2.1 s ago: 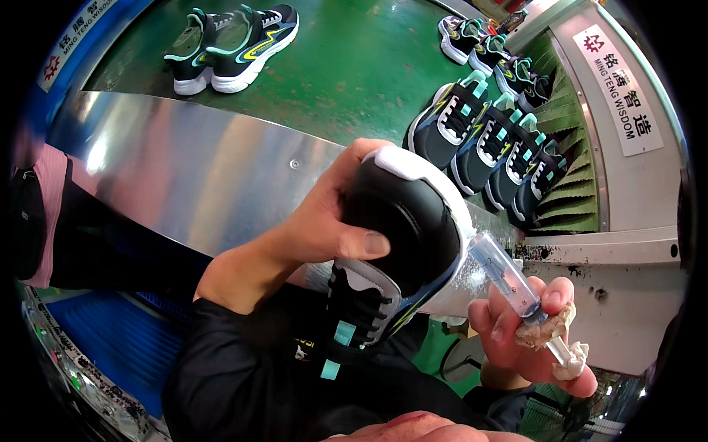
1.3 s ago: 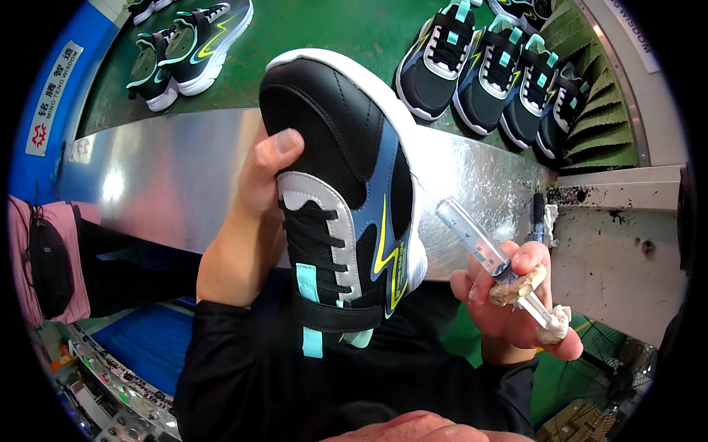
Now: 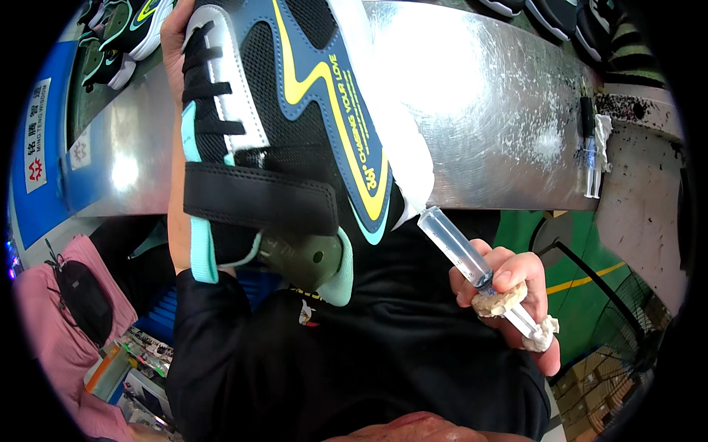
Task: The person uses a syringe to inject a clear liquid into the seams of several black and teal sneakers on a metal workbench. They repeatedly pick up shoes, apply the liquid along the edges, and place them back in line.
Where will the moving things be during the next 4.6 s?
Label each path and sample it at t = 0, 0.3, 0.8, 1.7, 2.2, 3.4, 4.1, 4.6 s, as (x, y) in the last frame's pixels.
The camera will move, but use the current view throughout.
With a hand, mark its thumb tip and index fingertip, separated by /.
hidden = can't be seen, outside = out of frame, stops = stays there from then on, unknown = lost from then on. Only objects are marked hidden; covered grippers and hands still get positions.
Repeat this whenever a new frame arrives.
clear syringe with padded grip: (472, 263) (469, 264) (460, 243) (426, 231) (417, 247) (535, 360) (509, 326) (500, 319)
black and teal sneaker: (299, 127) (292, 130) (270, 147) (284, 164) (284, 162) (391, 157) (415, 123) (411, 101)
left hand: outside (181, 4)/outside (152, 85)/(183, 71) (238, 286)/(250, 233) (282, 299)/(319, 240) (436, 254)/(471, 218) (485, 213)/(513, 188) (498, 205)/(529, 194)
right hand: (551, 379)/(505, 282) (542, 370)/(499, 278) (528, 364)/(482, 256) (455, 368)/(437, 248) (459, 394)/(429, 270) outside/(539, 397) (448, 384)/(486, 345) (440, 367)/(480, 334)

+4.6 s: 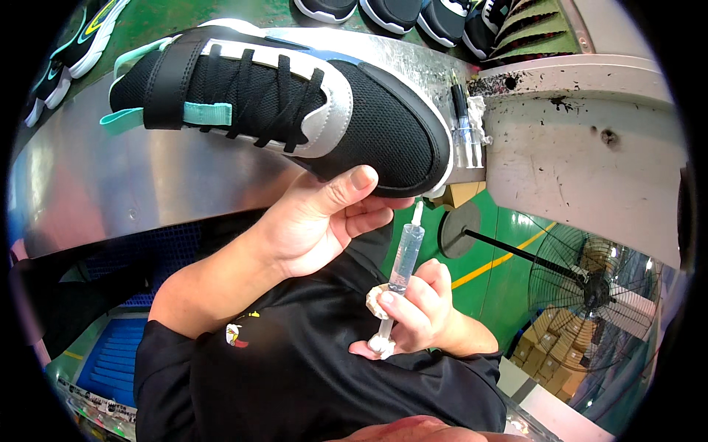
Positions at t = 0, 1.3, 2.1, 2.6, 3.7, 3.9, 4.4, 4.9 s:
clear syringe with padded grip: (399, 276) (448, 178) (423, 182) (422, 197) (480, 162) (489, 115) outside outside
black and teal sneaker: (282, 105) outside stops
black and teal sneaker: (91, 35) (91, 35) (118, 4) (95, 71) (133, 56) (95, 68) hidden hidden
left hand: (356, 167)/(392, 161) (156, 4)/(150, 5) (112, 17)/(101, 8) (58, 141)/(57, 121) (133, 23)/outside (130, 54)/outside (109, 107)/outside (102, 143)/(156, 6)
right hand: (359, 339)/(381, 292) (457, 229)/(443, 188) (425, 245)/(421, 189) (414, 259)/(420, 202) (566, 296)/(508, 145) (621, 274)/(546, 87) unknown

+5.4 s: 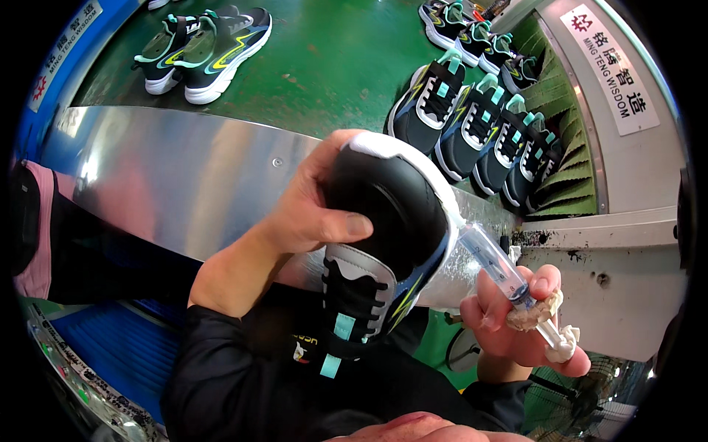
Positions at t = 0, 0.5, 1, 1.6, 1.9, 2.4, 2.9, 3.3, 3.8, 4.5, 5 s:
clear syringe with padded grip: (509, 281) (480, 280) (460, 286) (444, 304) (436, 326) (429, 333) (420, 324) (403, 310) (407, 308) (399, 326) (396, 336)
black and teal sneaker: (382, 243) (368, 229) (361, 221) (348, 221) (330, 231) (309, 234) (279, 239) (257, 245) (300, 262) (293, 258) (298, 265)
left hand: (366, 236)/(379, 142) (342, 180)/(359, 128) (314, 142)/(353, 138) (313, 122)/(345, 119) (303, 103)/(322, 115) (284, 108)/(302, 119) (225, 147)/(248, 150) (180, 258)/(180, 227) (267, 351)/(273, 306) (274, 363)/(297, 332) (296, 368)/(321, 329)
right hand: (590, 374)/(544, 281) (551, 361)/(503, 282) (533, 352)/(480, 288) (509, 366)/(465, 308) (498, 381)/(457, 332) (486, 383)/(449, 337) (471, 387)/(435, 328) (435, 391)/(410, 319) (434, 393)/(414, 314) (433, 406)/(408, 336) (442, 413)/(408, 347)

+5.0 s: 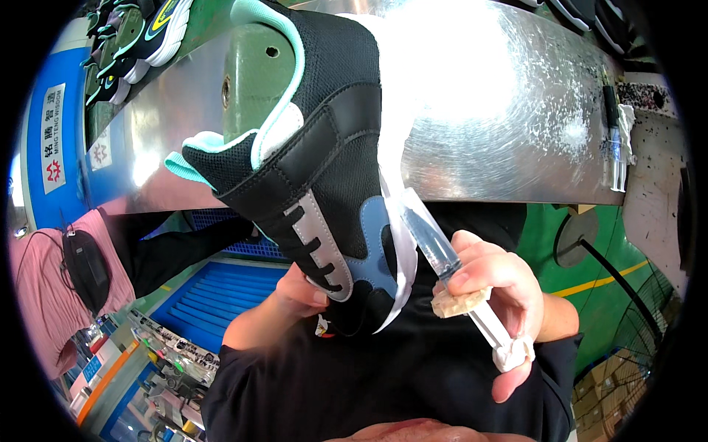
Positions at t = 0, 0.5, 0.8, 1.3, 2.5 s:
clear syringe with padded grip: (442, 260) (501, 336) (542, 372) (568, 350) (531, 322)
black and teal sneaker: (310, 160) (329, 167) (380, 168) (437, 152) (432, 93)
left hand: (321, 301)/(364, 240) (356, 298)/(384, 258) (422, 277)/(453, 250) (485, 232)/(519, 202) (519, 197)/(550, 176)
right hand: (496, 410)/(455, 289) outside/(511, 370) outside/(542, 407) outside/(564, 378) (468, 382)/(513, 346)

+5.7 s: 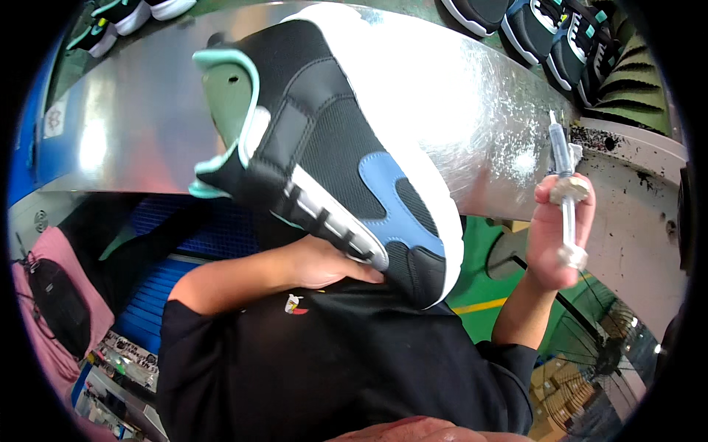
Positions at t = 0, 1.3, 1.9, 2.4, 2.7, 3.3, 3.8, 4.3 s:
clear syringe with padded grip: (565, 177) (520, 162) (521, 165) (526, 221) (520, 234) (622, 217) hidden hidden
black and teal sneaker: (166, 7) outside (222, 7) (291, 66) (327, 59) (314, 71) hidden (31, 123)
right hand: (572, 294)/(580, 170) (468, 222)/(521, 160) (467, 224)/(524, 164) (495, 293)/(526, 215) (506, 296)/(524, 220) unknown

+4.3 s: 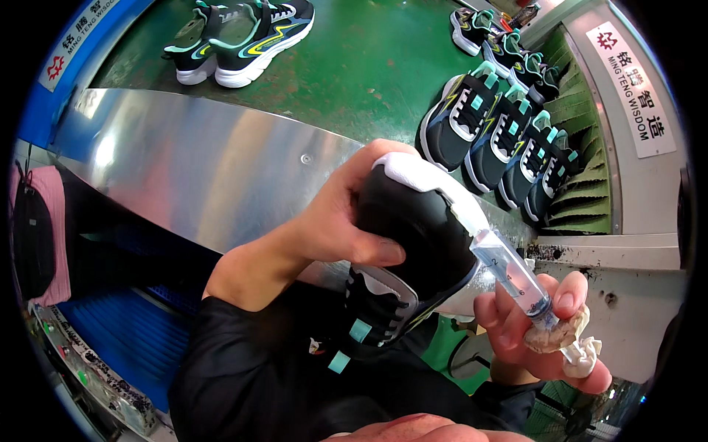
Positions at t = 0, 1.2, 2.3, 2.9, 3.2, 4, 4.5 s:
clear syringe with padded grip: (529, 293) (492, 289) (454, 326) (446, 329) (444, 325) (424, 316) (424, 320)
black and teal sneaker: (409, 254) (386, 227) (359, 233) (348, 231) (315, 230) (293, 253) (326, 253)
left hand: (399, 266)/(417, 159) (353, 171)/(380, 132) (332, 92)/(370, 96) (341, 101)/(362, 112) (278, 121)/(297, 133) (235, 307)/(241, 270) (301, 352)/(324, 320)
right hand: (610, 383)/(566, 306) (563, 362)/(518, 294) (512, 378)/(472, 330) (497, 384)/(462, 335) (489, 388)/(458, 332) (441, 395)/(429, 321) (445, 406)/(430, 328)

